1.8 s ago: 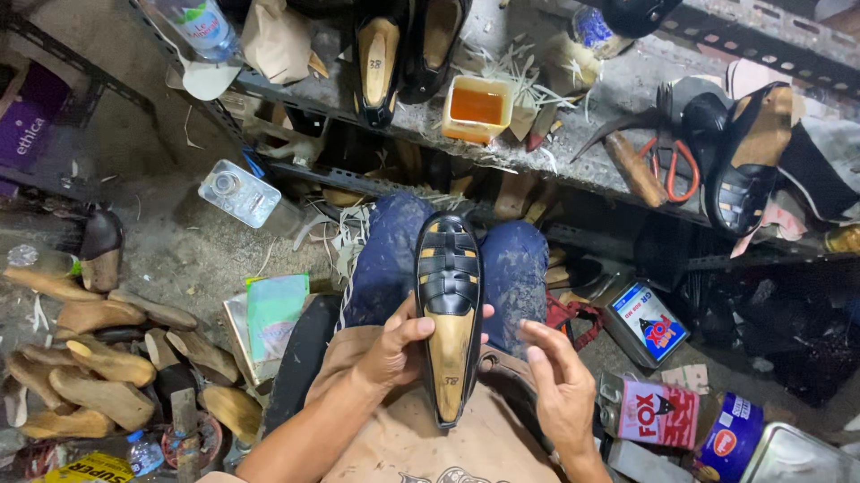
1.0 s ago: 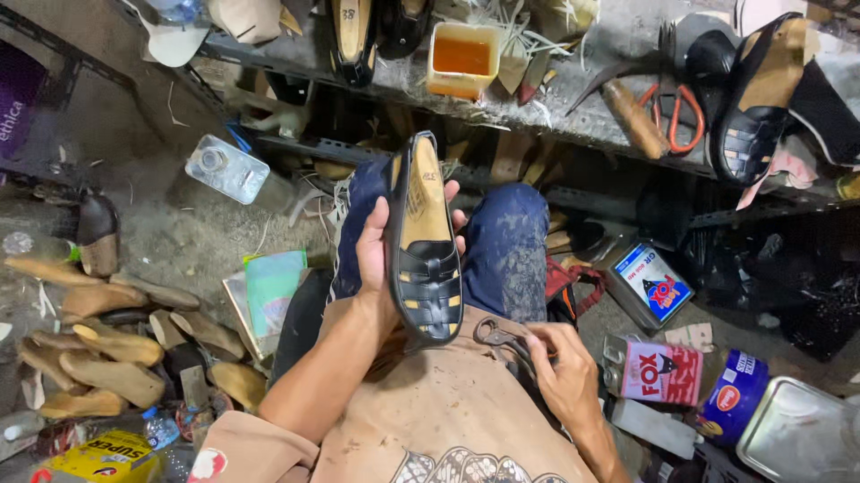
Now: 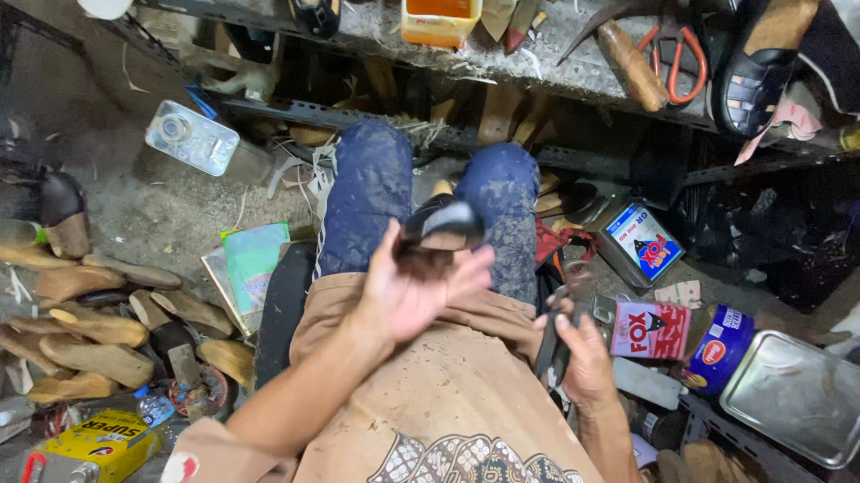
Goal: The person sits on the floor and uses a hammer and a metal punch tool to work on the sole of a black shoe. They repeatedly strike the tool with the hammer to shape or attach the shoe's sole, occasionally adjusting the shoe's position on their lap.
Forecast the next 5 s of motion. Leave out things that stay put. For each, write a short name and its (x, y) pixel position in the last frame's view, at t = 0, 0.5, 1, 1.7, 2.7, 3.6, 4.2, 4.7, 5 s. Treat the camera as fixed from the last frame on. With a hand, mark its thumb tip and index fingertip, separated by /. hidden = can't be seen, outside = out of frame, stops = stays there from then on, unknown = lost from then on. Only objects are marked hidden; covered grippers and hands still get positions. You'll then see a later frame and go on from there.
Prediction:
black leather shoe on a wooden last: (441, 228) (460, 211) (477, 200) (491, 230) (510, 233) (500, 246) (487, 225) (483, 240) (480, 233)
metal pincers with dark handles: (559, 319) (564, 267) (514, 227) (538, 267) (536, 271) (544, 292) (519, 264) (510, 283) (510, 285)
left hand: (392, 219)/(466, 237) (466, 192)/(444, 172) (464, 200)/(462, 200) (487, 252)/(506, 203) (496, 248)/(518, 211) (489, 262)/(498, 203) (482, 240)/(495, 196) (473, 270)/(492, 210) (488, 242)/(495, 212)
right hand: (560, 321)/(554, 304) (552, 282)/(536, 285) (521, 263)/(511, 283) (544, 304)/(539, 299) (540, 308)/(517, 300) (547, 319)/(552, 351) (518, 296)/(517, 295) (514, 309)/(508, 306) (512, 309)/(506, 309)

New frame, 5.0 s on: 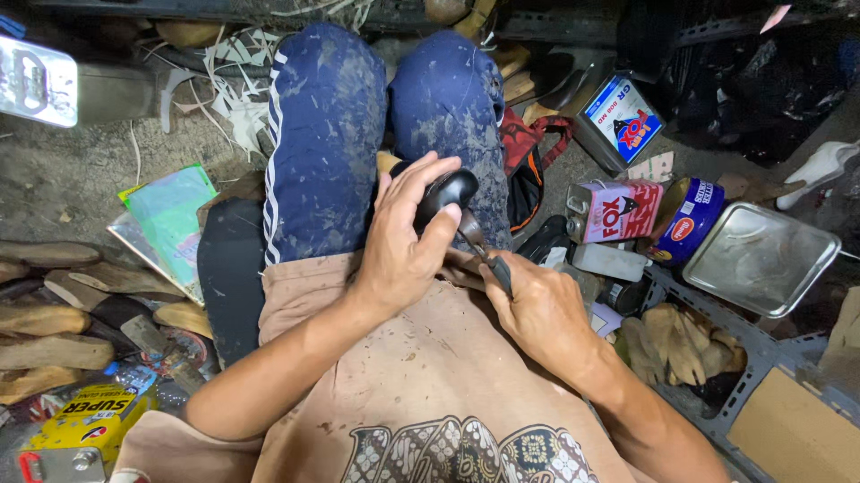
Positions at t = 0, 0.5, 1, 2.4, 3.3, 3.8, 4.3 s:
black leather shoe on a wooden last: (443, 197) (426, 170) (433, 161) (445, 167) (444, 186) stops
metal pincers with dark handles: (486, 255) (515, 260) (480, 221) (492, 225) (478, 245) (471, 295) (471, 284)
cobbler's hammer with wooden handle: outside outside outside outside outside outside (627, 24)
left hand: (454, 212)/(459, 163) (411, 155)/(431, 110) (424, 158)/(445, 117) (440, 173)/(461, 130) (442, 197)/(463, 156) (452, 198)/(463, 155) (459, 193)/(429, 120)
right hand: (489, 273)/(482, 271) (505, 269)/(478, 256) (483, 235)/(464, 219) (511, 243)/(501, 214) (493, 267)/(490, 253) (492, 293)/(478, 267) unknown

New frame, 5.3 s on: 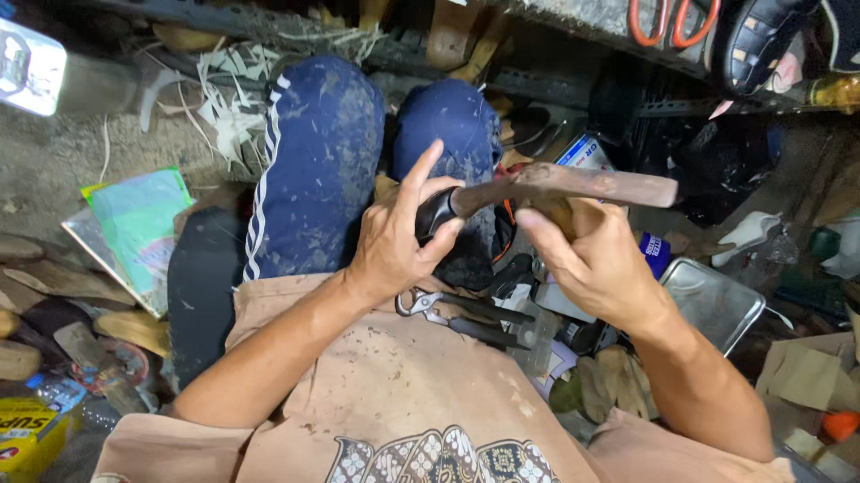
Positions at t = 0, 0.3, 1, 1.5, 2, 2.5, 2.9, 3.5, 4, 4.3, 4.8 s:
black leather shoe on a wooden last: (433, 215) (441, 210) (435, 202) (422, 191) (411, 181) (411, 177) (415, 177) (410, 181) (399, 213) (430, 198) (430, 191)
cobbler's hammer with wooden handle: (558, 195) (592, 198) (572, 190) (534, 188) (481, 178) (479, 177) (525, 198) (477, 181) (596, 193) (560, 215) (596, 252)
left hand: (456, 221)/(434, 142) (459, 220)/(436, 140) (453, 209)/(430, 129) (428, 148)/(389, 69) (423, 153)/(384, 67) (423, 149)/(381, 69) (429, 149)/(385, 72) (428, 146)/(388, 73) (478, 176)/(490, 125) (461, 216)/(440, 138) (461, 215)/(445, 139)
right hand: (527, 216)/(527, 227) (541, 207)/(537, 217) (541, 207)/(537, 239) (502, 203)/(494, 185) (439, 191)/(448, 189) (448, 188)/(443, 191) (441, 190)/(454, 210) (470, 190)/(472, 208) (558, 203)/(529, 243) (534, 226)/(527, 225) (523, 234)/(532, 254)

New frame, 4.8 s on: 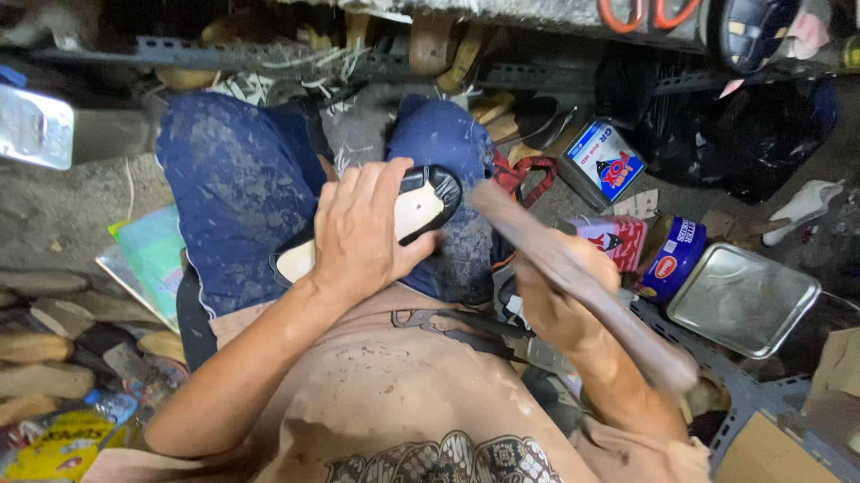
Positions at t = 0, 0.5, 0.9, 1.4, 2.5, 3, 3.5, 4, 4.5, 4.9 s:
black leather shoe on a wooden last: (403, 215) (406, 216) (403, 218) (413, 222) (394, 322) (368, 307) (348, 299) (310, 329) (300, 331) (283, 316)
cobbler's hammer with wooden handle: (571, 272) (568, 245) (577, 278) (537, 239) (546, 441) (547, 351) (538, 311) (488, 366) (367, 397) (419, 340)
left hand: (439, 235)/(412, 161) (442, 235)/(413, 167) (439, 239)/(410, 170) (444, 247)/(414, 175) (425, 334)/(421, 283) (395, 322)/(396, 274) (365, 318)/(375, 268) (331, 352)/(334, 297) (331, 343)/(330, 295) (302, 333)/(308, 288)
right hand: (493, 257)/(509, 274) (530, 257)/(538, 221) (511, 266)/(512, 246) (500, 237)/(506, 215) (531, 365)/(470, 344) (504, 347)/(498, 324) (509, 315)/(516, 345) (470, 356)/(464, 331) (395, 363)/(400, 346) (420, 334)/(419, 309)

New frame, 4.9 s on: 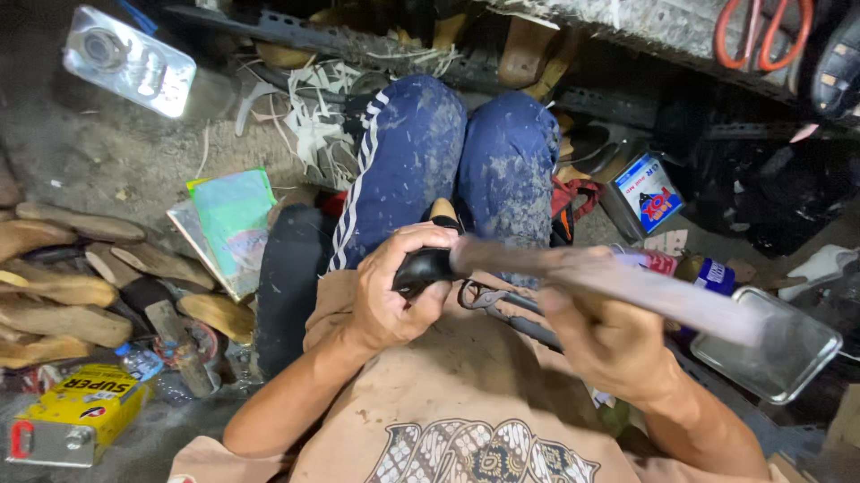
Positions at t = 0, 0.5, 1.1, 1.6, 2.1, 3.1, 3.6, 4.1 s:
black leather shoe on a wooden last: (426, 266) (448, 276) (488, 311) (515, 206) (521, 199) (542, 199) (537, 197) (541, 216)
metal pincers with dark handles: (513, 311) (513, 311) (513, 311) (556, 330) (724, 315) (631, 231) (627, 294) (606, 274)
cobbler's hammer with wooden handle: (598, 282) (638, 186) (692, 115) (736, 57) stops
left hand: (445, 281)/(448, 244) (469, 309)/(465, 259) (499, 335)/(513, 298) (530, 191)/(536, 154) (531, 211)/(542, 151) (539, 224)/(562, 177) (545, 220)/(554, 166) (530, 244)/(562, 184)
right hand: (551, 295)/(543, 277) (594, 193)/(588, 186) (645, 89)/(668, 57) (548, 317)/(531, 314) (682, 319)/(650, 261) (613, 263)/(614, 287) (606, 308)/(567, 287) (584, 285)/(562, 264)

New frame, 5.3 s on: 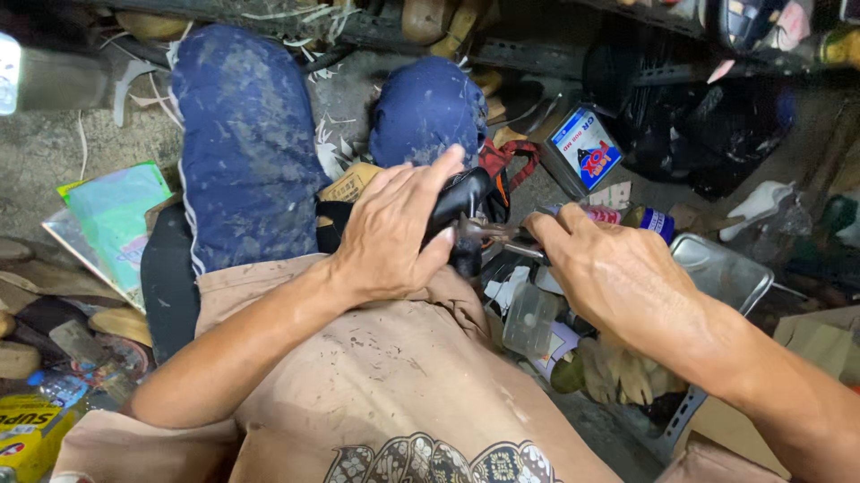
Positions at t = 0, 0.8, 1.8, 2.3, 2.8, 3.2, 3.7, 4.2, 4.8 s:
black leather shoe on a wooden last: (451, 201) (425, 173) (456, 190) (446, 187) (425, 169) (448, 182) (457, 188) (448, 188) (438, 175)
metal pincers with dark handles: (511, 239) (477, 231) (509, 223) (485, 241) (480, 237) (504, 211) (518, 225) (495, 236) (499, 212)
left hand: (451, 223)/(458, 157) (419, 183)/(433, 138) (450, 203)/(464, 157) (438, 200)/(453, 157) (420, 174)/(435, 131) (439, 192)/(459, 149) (452, 199)/(466, 161) (453, 204)/(460, 160) (437, 186)/(454, 145)
right hand: (574, 255)/(553, 237) (494, 257)/(484, 228) (564, 231)/(552, 218) (509, 261)/(516, 248) (490, 256)/(476, 246) (519, 230)/(502, 226) (567, 232)/(546, 211) (511, 261)/(515, 241) (505, 222)/(494, 228)

